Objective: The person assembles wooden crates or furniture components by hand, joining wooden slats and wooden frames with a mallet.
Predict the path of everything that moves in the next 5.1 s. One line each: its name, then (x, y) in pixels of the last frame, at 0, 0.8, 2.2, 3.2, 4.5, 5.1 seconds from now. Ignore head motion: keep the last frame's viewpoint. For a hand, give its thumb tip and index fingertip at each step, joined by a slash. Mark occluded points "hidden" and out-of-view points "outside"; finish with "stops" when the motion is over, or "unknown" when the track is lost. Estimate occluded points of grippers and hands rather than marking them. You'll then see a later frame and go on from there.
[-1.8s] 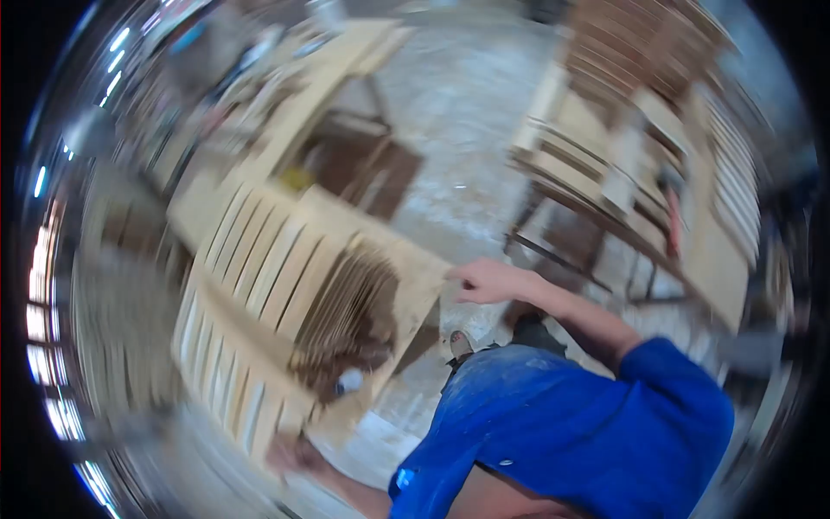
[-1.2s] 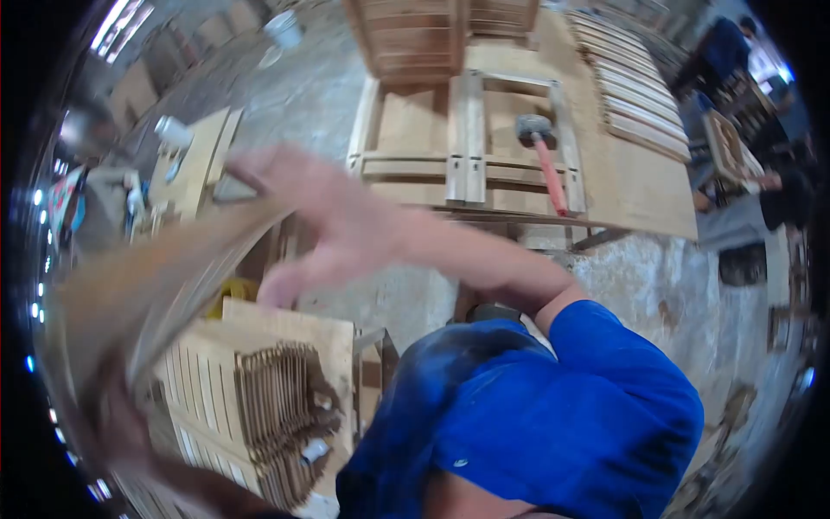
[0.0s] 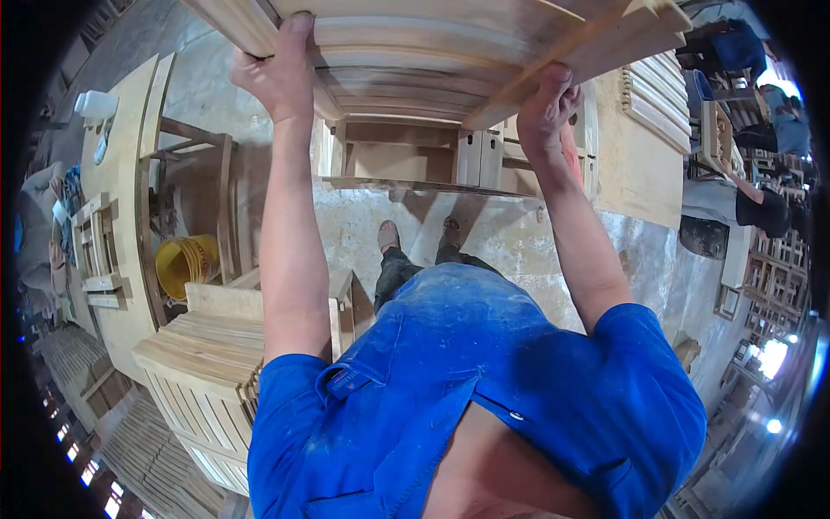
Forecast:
slatted wooden seat panel: (421, 58) (420, 27) (416, 33) (427, 56) stops
red-handled mallet: (569, 149) (624, 133) (758, 193) (566, 132) stops
curved wooden slat: hidden hidden hidden (676, 138) (697, 110) (206, 194)
curved wooden slat: hidden hidden hidden (674, 127) (687, 186) (662, 211)
left hand: (299, 12)/(289, 18) (311, 8)/(296, 9) (315, 20)/(310, 29) (656, 159)/(646, 121) (689, 146)/(684, 139) (237, 162)/(230, 160)
right hand: (550, 60)/(532, 65) (620, 127)/(620, 128) (728, 190)/(733, 191) (651, 118)/(647, 130) (660, 216)/(658, 208) (583, 182)/(597, 157)

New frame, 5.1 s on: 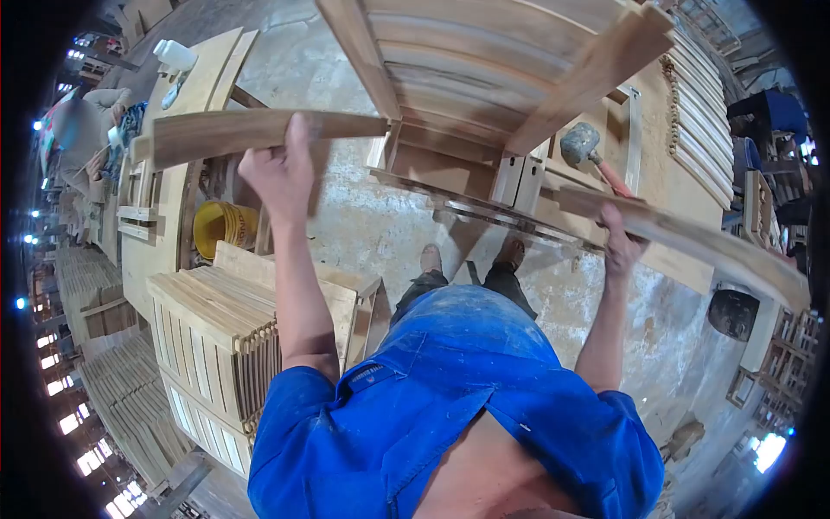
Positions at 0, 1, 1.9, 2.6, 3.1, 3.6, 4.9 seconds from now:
red-handled mallet: (597, 158) (597, 158) (614, 173) (676, 195) hidden hidden (716, 164)
wooden chair side frame: (584, 162) (584, 162) (584, 134) (608, 120) (558, 37) outside outside
curved wooden slat: (266, 130) (353, 89) (374, 58) hidden hidden hidden hidden
curved wooden slat: (681, 240) (588, 114) (593, 99) (593, 99) hidden hidden hidden
left hand: (297, 117)/(292, 116) (364, 59)/(354, 63) (596, 231)/(600, 193) (675, 186)/(666, 158) unknown
right hand: (607, 205)/(624, 185) (518, 141)/(526, 147) (621, 192)/(631, 189) (672, 211)/(680, 207) (757, 61)/(732, 36) unknown

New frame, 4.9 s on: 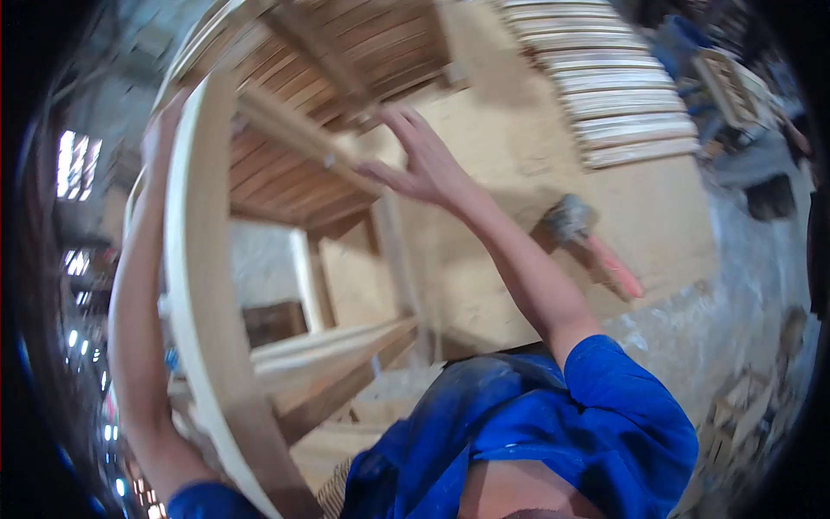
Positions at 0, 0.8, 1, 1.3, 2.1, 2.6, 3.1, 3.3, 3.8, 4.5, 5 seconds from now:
slatted wooden seat panel: (331, 376) (331, 376) (331, 376) (331, 376) (331, 376) (331, 376) (331, 376) (331, 376) (337, 368) (295, 313) (293, 287)
red-handled mallet: (590, 243) (247, 27) (139, 101) (179, 110) (164, 122) hidden (59, 208) (115, 202) (158, 120) (79, 358) hidden
wooden chair side frame: (207, 272) (241, 279) (247, 288) (265, 292) (315, 219) (323, 212) (320, 229) (361, 224) (239, 307) (217, 190) (217, 190)
left hand: (211, 110)/(201, 96) (203, 113)/(192, 106) (204, 115)/(194, 107) (216, 119)/(197, 83) (158, 212)/(155, 183) (153, 188)/(159, 182) (158, 191)/(150, 187) (166, 180)/(156, 172) (220, 379)/(189, 346) (205, 318)/(177, 301) (199, 303)/(201, 286)
right hand: (373, 162)/(387, 114) (250, 20)/outside (228, 46)/(197, 45) (264, 69)/(234, 59) (191, 139)/(174, 101) unknown

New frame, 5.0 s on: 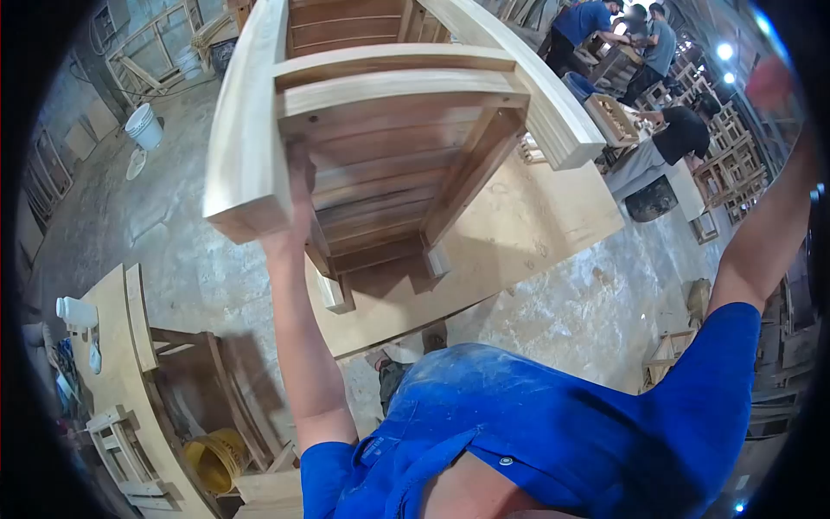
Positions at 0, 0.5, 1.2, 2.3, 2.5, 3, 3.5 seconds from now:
slatted wooden seat panel: (383, 182) (392, 184) (390, 180) (342, 216) stops
red-handled mallet: (768, 84) (711, 58) outside hidden hidden (470, 178) (470, 178)
left hand: (299, 148)/(293, 139) (293, 151)/(277, 139) (302, 155)/(278, 140) (262, 249)/(200, 205) (226, 323)/(211, 308) (196, 323)/(195, 314) (155, 207)/(156, 207)

